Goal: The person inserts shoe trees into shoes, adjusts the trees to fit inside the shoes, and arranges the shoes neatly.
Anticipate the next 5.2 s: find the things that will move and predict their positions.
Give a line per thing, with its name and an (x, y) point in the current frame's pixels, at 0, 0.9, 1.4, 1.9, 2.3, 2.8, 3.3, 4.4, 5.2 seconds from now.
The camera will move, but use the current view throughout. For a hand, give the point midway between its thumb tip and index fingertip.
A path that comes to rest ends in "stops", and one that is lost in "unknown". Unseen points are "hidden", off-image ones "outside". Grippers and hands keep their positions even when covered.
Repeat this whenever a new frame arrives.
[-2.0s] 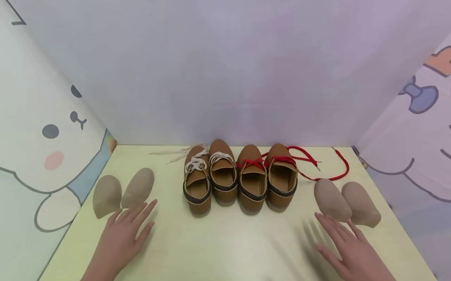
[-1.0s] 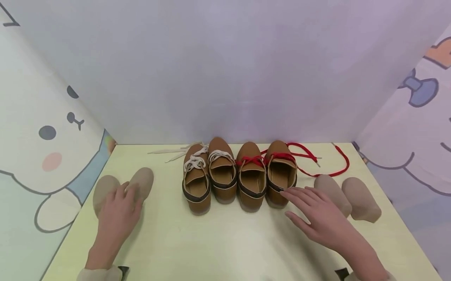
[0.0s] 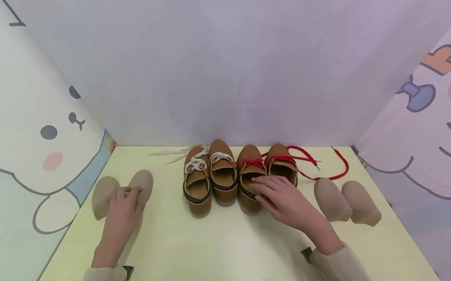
beige shoe tree: (140, 187) (147, 188) (156, 189) (165, 191) (170, 191) (176, 192) (179, 192) (190, 193) (195, 190)
left hand: (137, 199) (141, 202) (148, 203) (156, 204) (161, 204) (165, 202) (170, 201) (186, 203) (193, 199)
right hand: (254, 196) (233, 185) (223, 180) (209, 176) (199, 178) (195, 178) (195, 177) (197, 172) (196, 170)

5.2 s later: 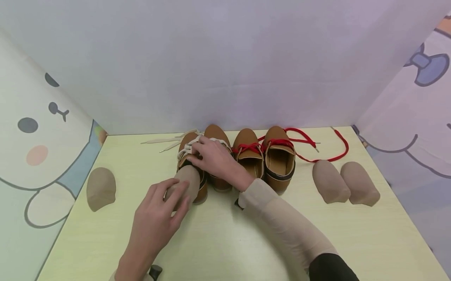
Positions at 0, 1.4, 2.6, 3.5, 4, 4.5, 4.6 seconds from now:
beige shoe tree: (185, 183) (191, 176) (193, 174) stops
left hand: (185, 192) (187, 178) (189, 170) (194, 169) (196, 169) stops

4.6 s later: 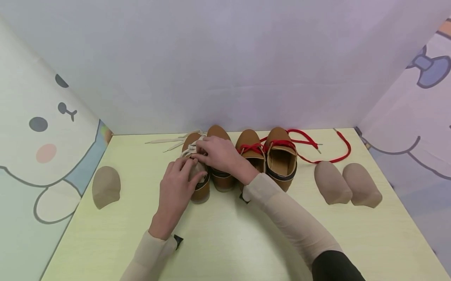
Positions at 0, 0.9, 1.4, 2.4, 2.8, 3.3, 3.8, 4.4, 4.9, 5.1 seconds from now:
left hand: (200, 170) (200, 169) (200, 169) (199, 170) (196, 169) (191, 166) (189, 166) unknown

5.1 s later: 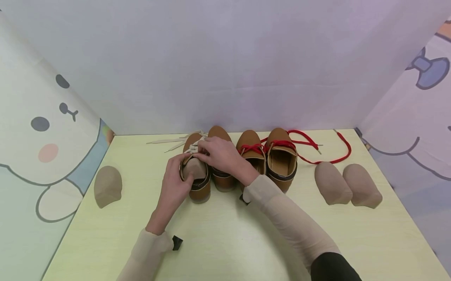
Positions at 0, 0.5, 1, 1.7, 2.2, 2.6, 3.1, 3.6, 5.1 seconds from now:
left hand: (189, 165) (190, 166) (190, 169) (192, 172) (191, 176) (191, 177) (191, 174) (190, 172) (189, 167)

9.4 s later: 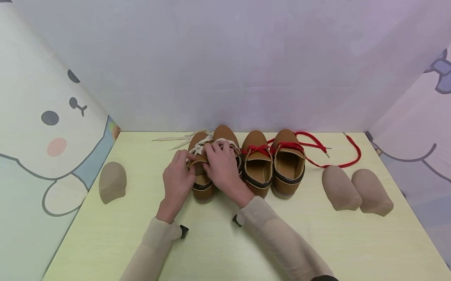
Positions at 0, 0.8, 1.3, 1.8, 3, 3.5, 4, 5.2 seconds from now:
right hand: (203, 160) (204, 157) (205, 156) (205, 158) (206, 156) (207, 156) (207, 158) (216, 158)

